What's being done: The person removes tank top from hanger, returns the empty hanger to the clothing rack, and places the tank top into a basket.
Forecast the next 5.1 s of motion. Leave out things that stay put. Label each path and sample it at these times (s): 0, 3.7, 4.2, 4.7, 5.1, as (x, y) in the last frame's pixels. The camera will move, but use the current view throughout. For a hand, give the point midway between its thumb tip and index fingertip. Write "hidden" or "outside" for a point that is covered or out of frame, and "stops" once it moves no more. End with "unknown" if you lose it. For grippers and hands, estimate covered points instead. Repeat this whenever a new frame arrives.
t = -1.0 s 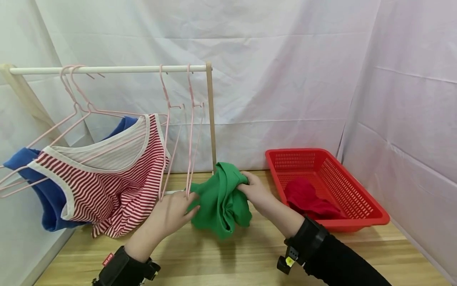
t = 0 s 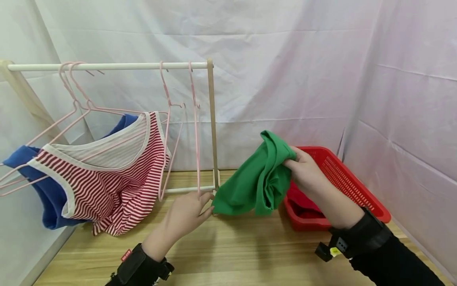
green tank top: (260, 178) (324, 175) (326, 185) (320, 187) (316, 189)
left hand: (212, 205) (239, 214) stops
right hand: (276, 154) (346, 162) (350, 182) unknown

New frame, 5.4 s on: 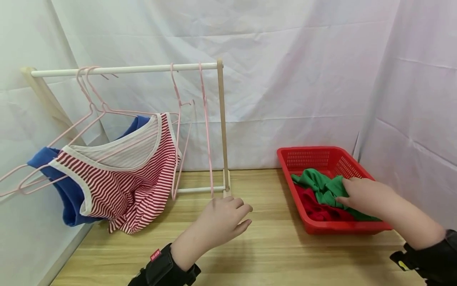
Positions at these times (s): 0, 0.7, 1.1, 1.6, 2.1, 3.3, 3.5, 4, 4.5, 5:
red and white striped tank top: (125, 176) (125, 176) (125, 176) (125, 176) (125, 176) (125, 176) (125, 176) (125, 176) (132, 174) (133, 171)
pink wire hanger: (107, 137) (107, 137) (107, 137) (107, 137) (107, 137) (107, 137) (107, 137) (107, 137) (113, 137) (117, 137)
left hand: (250, 217) (257, 209) (260, 201) (234, 181) (190, 170) (69, 163) (68, 162) (66, 162) (69, 162) (73, 164)
right hand: (341, 194) (295, 181) (278, 179) (257, 170) (259, 163) (263, 174) (259, 176) (255, 182) stops

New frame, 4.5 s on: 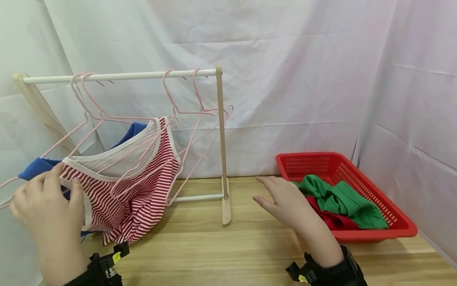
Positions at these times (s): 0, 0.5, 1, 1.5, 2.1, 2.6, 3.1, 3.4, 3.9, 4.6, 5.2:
red and white striped tank top: (127, 184) (129, 181) (130, 181) (132, 180) (135, 174) (140, 176) (142, 180) (143, 180) (151, 184) (158, 187) (161, 195)
pink wire hanger: (108, 145) (112, 144) (113, 144) (117, 143) (120, 135) (130, 137) (136, 139) (136, 140) (149, 148) (150, 155) (153, 168)
left hand: (60, 171) (64, 174) (70, 184) (73, 180) (75, 177) (74, 177) (74, 179) (74, 179) (86, 180) (97, 184) (101, 198)
right hand: (255, 190) (254, 190) (254, 191) (253, 191) (253, 191) (252, 192) (252, 192) (252, 192) (253, 190) (256, 202) (255, 205)

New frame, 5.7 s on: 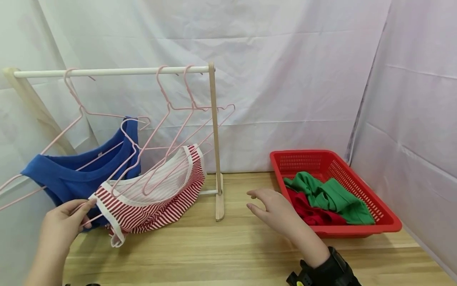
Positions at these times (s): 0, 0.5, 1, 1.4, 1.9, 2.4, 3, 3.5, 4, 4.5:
red and white striped tank top: (151, 195) (149, 200) (153, 207) (162, 211) (171, 214) (180, 217) (186, 218) (188, 216) (192, 216) (193, 215)
pink wire hanger: (144, 172) (143, 182) (151, 194) (164, 197) (177, 200) (191, 203) (202, 201) (207, 199) (218, 206) (225, 208)
left hand: (90, 204) (87, 213) (93, 222) (106, 221) (119, 218) (131, 216) (140, 212) (144, 216) (154, 218) (156, 213)
right hand: (247, 202) (247, 204) (240, 203) (237, 194) (236, 197) (236, 209) (243, 209) (245, 203) (241, 201) (238, 198)

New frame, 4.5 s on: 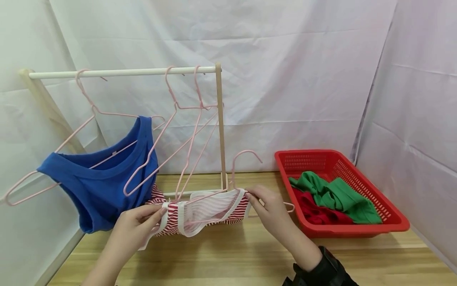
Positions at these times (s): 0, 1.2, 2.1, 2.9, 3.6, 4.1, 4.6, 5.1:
red and white striped tank top: (200, 213) (206, 210) (205, 210) (205, 214) (203, 219) (203, 221) stops
pink wire hanger: (232, 206) (249, 199) (250, 198) (249, 200) (247, 201) (242, 204) (242, 206) (232, 204)
left hand: (164, 210) (162, 204) (160, 203) (169, 203) (163, 207) (182, 221) (181, 227) (167, 224)
right hand: (244, 196) (266, 191) (265, 193) (265, 191) (264, 194) (257, 193) stops

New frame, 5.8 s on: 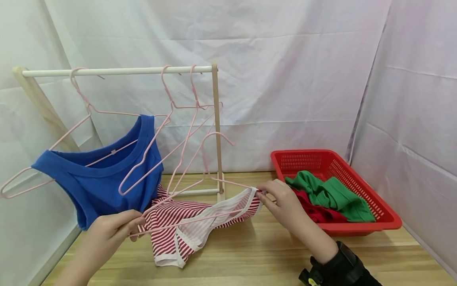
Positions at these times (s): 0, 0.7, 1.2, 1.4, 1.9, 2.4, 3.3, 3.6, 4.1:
pink wire hanger: (208, 201) (195, 201) (188, 200) (185, 200) (181, 190) (172, 173) (121, 157) (102, 151) (87, 154)
left hand: (140, 224) (126, 227) (120, 226) (117, 226) (116, 223) (108, 214) (79, 212) (67, 212) (59, 213)
right hand: (256, 195) (263, 194) (264, 192) (264, 192) (263, 200) (261, 202) (254, 209) stops

